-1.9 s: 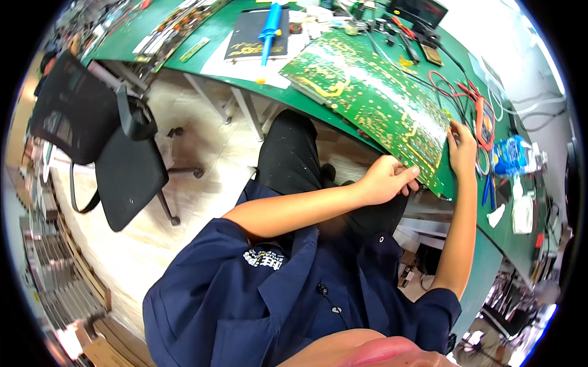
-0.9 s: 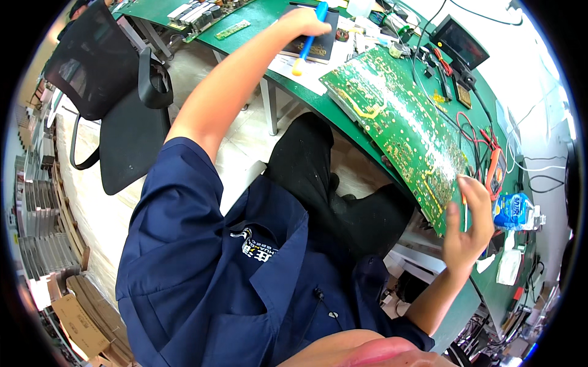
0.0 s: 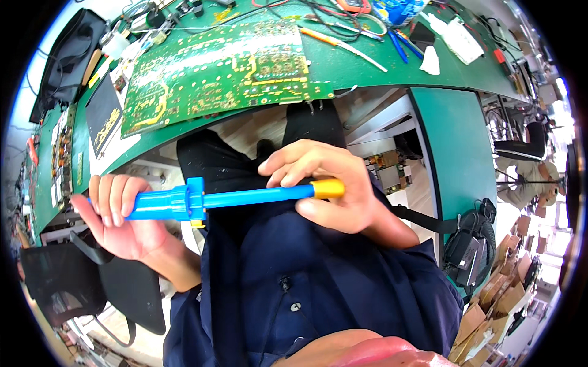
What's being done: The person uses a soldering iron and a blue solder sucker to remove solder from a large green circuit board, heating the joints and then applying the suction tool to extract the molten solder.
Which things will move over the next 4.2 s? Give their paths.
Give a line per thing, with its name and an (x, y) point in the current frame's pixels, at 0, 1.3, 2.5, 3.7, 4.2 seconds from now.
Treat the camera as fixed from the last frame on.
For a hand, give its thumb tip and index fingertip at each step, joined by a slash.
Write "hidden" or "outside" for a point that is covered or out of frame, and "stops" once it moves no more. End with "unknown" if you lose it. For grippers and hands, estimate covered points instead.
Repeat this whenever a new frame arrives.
blue solder sucker: (188, 203) (210, 182) (200, 184) (198, 180) (201, 180)
left hand: (72, 195)/(96, 214) (140, 164)/(160, 185) (121, 191)/(133, 205) (141, 148)/(151, 170) (148, 153)/(159, 173)
right hand: (303, 209)/(286, 177) (294, 194)/(288, 160) (293, 138)/(267, 156) (281, 200)/(249, 159) (291, 201)/(267, 168)

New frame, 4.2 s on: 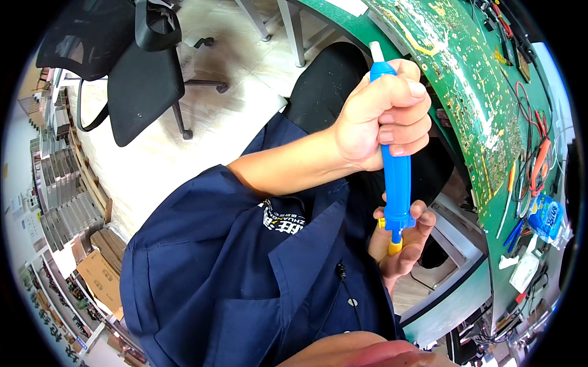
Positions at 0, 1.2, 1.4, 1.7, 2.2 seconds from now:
blue solder sucker: (396, 161) (389, 153) (369, 148) (361, 148) outside
left hand: (415, 79)/(384, 98) (391, 56)/(377, 90) (344, 25)/(361, 84) (279, 6)/outside (311, 19)/outside
right hand: (412, 265)/(421, 214) (424, 248)/(420, 219) (399, 231)/(388, 210) (407, 245)/(406, 222) (497, 255)/(520, 215)

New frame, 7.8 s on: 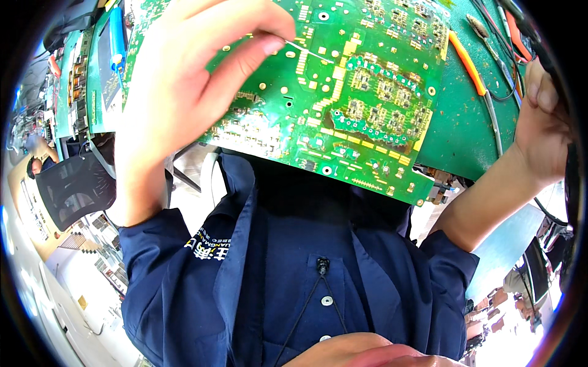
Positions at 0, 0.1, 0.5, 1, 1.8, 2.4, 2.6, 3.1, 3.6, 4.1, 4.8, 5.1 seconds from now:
large green circuit board: (294, 83) (294, 83) (294, 83) (261, 76) (227, 59) (276, 93) (285, 95) stops
soldering iron: hidden hidden (507, 88) (469, 153) (454, 145) (451, 143) (492, 150) (508, 97) (494, 114) (491, 113) (495, 110) (490, 103)
solder wire: (303, 49) (312, 54) (317, 45) (225, 89) (341, 85) (314, 53) (319, 48) (340, 55) (338, 58) (341, 58) (340, 56) (336, 57)
left hand: (269, 37)/(277, 28) (281, 46)/(293, 37) (288, 38)/(297, 26) (213, 84)/(212, 71) (300, 80)/(306, 74) (293, 52)/(298, 40) (290, 48)/(300, 36) (305, 51)/(324, 42) (296, 55)/(320, 44) (300, 54)/(324, 48) (302, 49)/(321, 40) (297, 51)/(312, 39)

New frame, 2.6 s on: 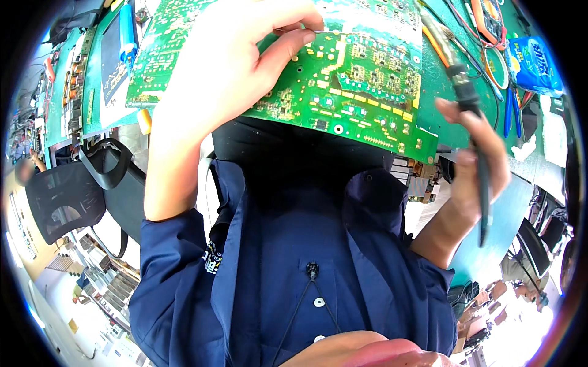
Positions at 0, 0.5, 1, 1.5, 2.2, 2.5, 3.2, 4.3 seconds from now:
soldering iron: (467, 96) (475, 68) (465, 80) (463, 80) (466, 80) (462, 76) (459, 83) (459, 99)
solder wire: (326, 32) (341, 38) (339, 42) (341, 43) (341, 41) (337, 42) (338, 47) (340, 48)
left hand: (304, 32)/(312, 23) (314, 36)/(329, 28) (305, 41)/(325, 31) (308, 40)/(328, 35) (310, 36)/(326, 28) (305, 38)/(318, 28) (309, 46)/(323, 35) (313, 44)/(329, 35)
right hand: (462, 158)/(469, 102) (525, 75)/(490, 47) (516, 86)/(482, 63) (513, 91)/(479, 63) (511, 82)/(481, 60) (507, 77)/(477, 58) (505, 94)/(476, 68) (500, 116)/(480, 89)

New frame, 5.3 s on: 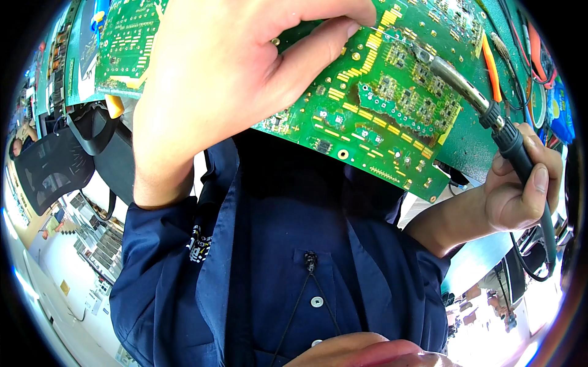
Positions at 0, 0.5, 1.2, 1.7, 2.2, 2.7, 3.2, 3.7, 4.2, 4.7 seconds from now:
soldering iron: (503, 133) (505, 127) (504, 121) (505, 121) (504, 122) (507, 121) (506, 121) (505, 120) (507, 129) (506, 112)
solder wire: (381, 32) (381, 32) (380, 32) (380, 33) (382, 29) (378, 27) (381, 29) (381, 30) (379, 20) (369, 6)
right hand: (540, 180)/(530, 134) (543, 175)/(531, 125) (542, 168)/(530, 121) (543, 168)/(529, 122) (540, 171)/(529, 126) (543, 167)/(529, 117) (543, 166)/(529, 115) (542, 166)/(529, 117) (544, 179)/(536, 128) (546, 148)/(527, 113)

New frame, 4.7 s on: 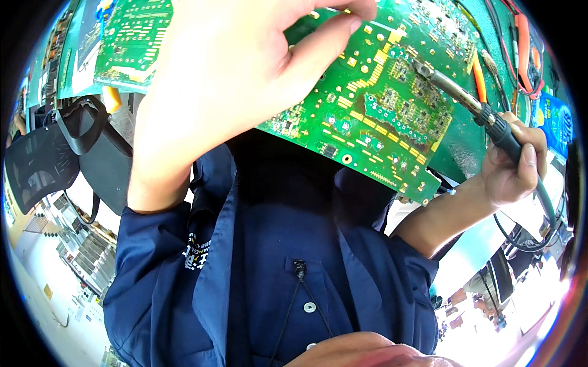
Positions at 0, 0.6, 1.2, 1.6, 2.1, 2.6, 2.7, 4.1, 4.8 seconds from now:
blue solder sucker: (105, 9) (105, 9) outside (76, 28) hidden hidden hidden outside (177, 1)
soldering iron: (493, 124) (491, 116) (489, 104) (491, 105) (491, 110) (492, 111) (491, 111) (486, 109) (487, 108)
solder wire: (379, 25) (286, 18) stops
left hand: (346, 20)/(362, 11) (130, 21)/outside (113, 20)/outside unknown
right hand: (530, 154)/(513, 124) (520, 128)/(506, 114) (517, 118)/(501, 107) (519, 116)/(502, 104) (520, 123)/(501, 104) (524, 128)/(505, 104) (524, 128)/(504, 102) (522, 131)/(498, 108) (523, 129)/(499, 107)

